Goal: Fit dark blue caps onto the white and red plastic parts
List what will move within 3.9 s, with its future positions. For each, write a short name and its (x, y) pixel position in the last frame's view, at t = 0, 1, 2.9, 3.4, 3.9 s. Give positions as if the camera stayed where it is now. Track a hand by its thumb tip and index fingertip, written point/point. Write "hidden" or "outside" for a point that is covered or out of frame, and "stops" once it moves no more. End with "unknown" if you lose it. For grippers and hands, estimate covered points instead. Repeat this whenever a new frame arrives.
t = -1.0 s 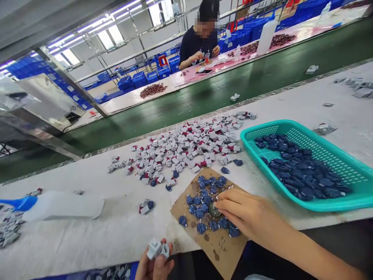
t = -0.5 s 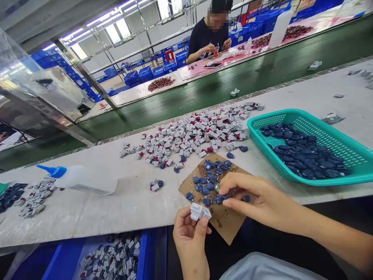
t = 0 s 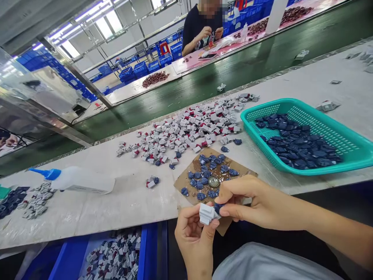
white and red plastic part: (207, 214) (223, 209) hidden hidden hidden
dark blue cap: (219, 208) (230, 207) hidden hidden hidden
white and red plastic part: (221, 87) (221, 87) (177, 105) (164, 106) (181, 193)
dark blue cap: hidden hidden hidden (262, 140) (211, 181)
left hand: (217, 217)/(203, 209) (212, 192)/(223, 207) (178, 102)/(176, 102) (170, 105)/(167, 106) (193, 197)/(186, 199)
right hand: (218, 211)/(224, 214) (220, 158)/(212, 179) unknown

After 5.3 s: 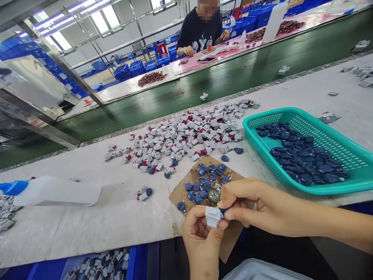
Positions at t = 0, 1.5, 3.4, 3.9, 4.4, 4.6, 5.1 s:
white and red plastic part: (203, 96) (203, 96) (145, 116) (184, 239) (206, 240) (208, 242) (225, 239)
dark blue cap: hidden hidden (257, 160) (212, 197) (220, 232) (223, 236) (238, 232)
left hand: (226, 217)/(217, 215) (201, 188)/(208, 200) (154, 128)/(151, 134) (195, 238)/(184, 220) (217, 244)/(201, 224) (220, 245)/(204, 229) (236, 243)/(221, 230)
right hand: (220, 214)/(225, 218) (196, 162)/(189, 190) (247, 172)/(238, 167) (215, 194)/(211, 201) (220, 239)/(224, 237) (224, 247)/(234, 247) (235, 243)/(245, 246)

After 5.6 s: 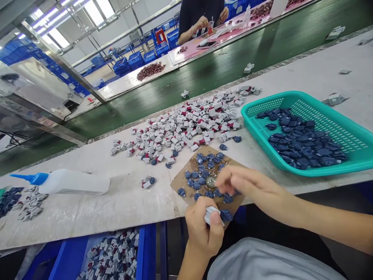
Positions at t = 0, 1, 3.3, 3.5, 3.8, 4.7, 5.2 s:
white and red plastic part: (212, 215) (213, 205) hidden hidden hidden hidden hidden
dark blue cap: (225, 215) (224, 208) hidden hidden hidden hidden hidden
white and red plastic part: (185, 94) (185, 94) hidden (188, 204) (204, 212) (197, 218) (188, 217)
dark blue cap: hidden hidden hidden (269, 136) (240, 180) (213, 209) (204, 200)
left hand: (216, 210)/(219, 216) (203, 193)/(219, 196) unknown
right hand: (219, 186)/(217, 196) (191, 163)/(188, 193) (277, 133)/(266, 134) (265, 142)/(256, 144) (233, 188)/(233, 180) (222, 210)/(209, 205) (210, 203)/(201, 198)

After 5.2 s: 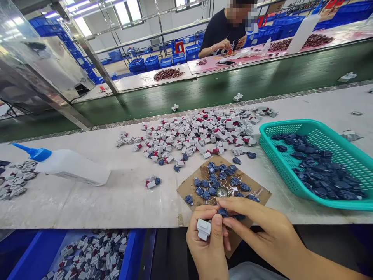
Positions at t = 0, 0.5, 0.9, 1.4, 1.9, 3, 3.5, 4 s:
white and red plastic part: (204, 229) (188, 217) (204, 226) (212, 233) (213, 221) hidden hidden hidden
dark blue cap: (223, 212) (221, 196) (227, 209) (222, 221) hidden hidden hidden hidden
white and red plastic part: (175, 107) (175, 107) (175, 107) (175, 107) (175, 107) (175, 107) (142, 97) (183, 112)
left hand: (221, 211)/(219, 214) (194, 215)/(184, 205) (219, 225)/(203, 215) (228, 231)/(221, 224) (213, 237)/(211, 203) (108, 152)/(101, 144) (147, 103)/(144, 103) (184, 115)/(180, 118)
right hand: (229, 217)/(220, 209) (228, 194)/(227, 201) (229, 206)/(228, 210) (228, 224)/(233, 234) (216, 225)/(224, 222) unknown

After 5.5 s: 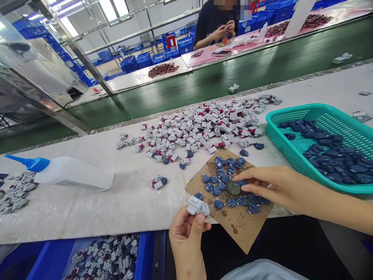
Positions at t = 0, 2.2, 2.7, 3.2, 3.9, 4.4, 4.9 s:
white and red plastic part: (234, 88) (234, 88) (234, 88) (172, 111) (198, 222) (209, 210) (219, 218)
dark blue cap: hidden hidden hidden hidden (231, 187) (229, 190) (237, 211)
right hand: (240, 187)/(231, 182) (300, 131)/(287, 132) unknown

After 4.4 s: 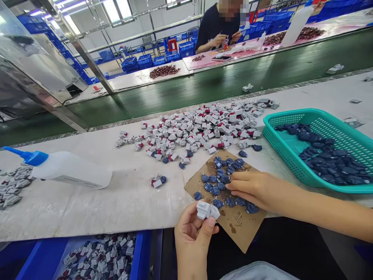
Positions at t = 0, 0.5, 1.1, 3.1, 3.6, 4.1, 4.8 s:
white and red plastic part: (207, 211) (225, 216) (236, 223) hidden hidden hidden hidden
dark blue cap: (228, 189) (237, 209) (245, 216) hidden hidden hidden hidden
white and red plastic part: (247, 88) (247, 88) (247, 88) (194, 101) (179, 154) (209, 202) (235, 210)
dark blue cap: hidden hidden hidden hidden (240, 180) (236, 182) (246, 207)
left hand: (218, 214)/(203, 202) (239, 221)/(219, 206) (254, 229)/(233, 214) (199, 96)/(196, 97) (185, 150)/(180, 155) (220, 204)/(204, 197) (247, 214)/(233, 204)
right hand: (233, 186)/(228, 192) (237, 214)/(246, 216) (247, 222)/(263, 231) unknown

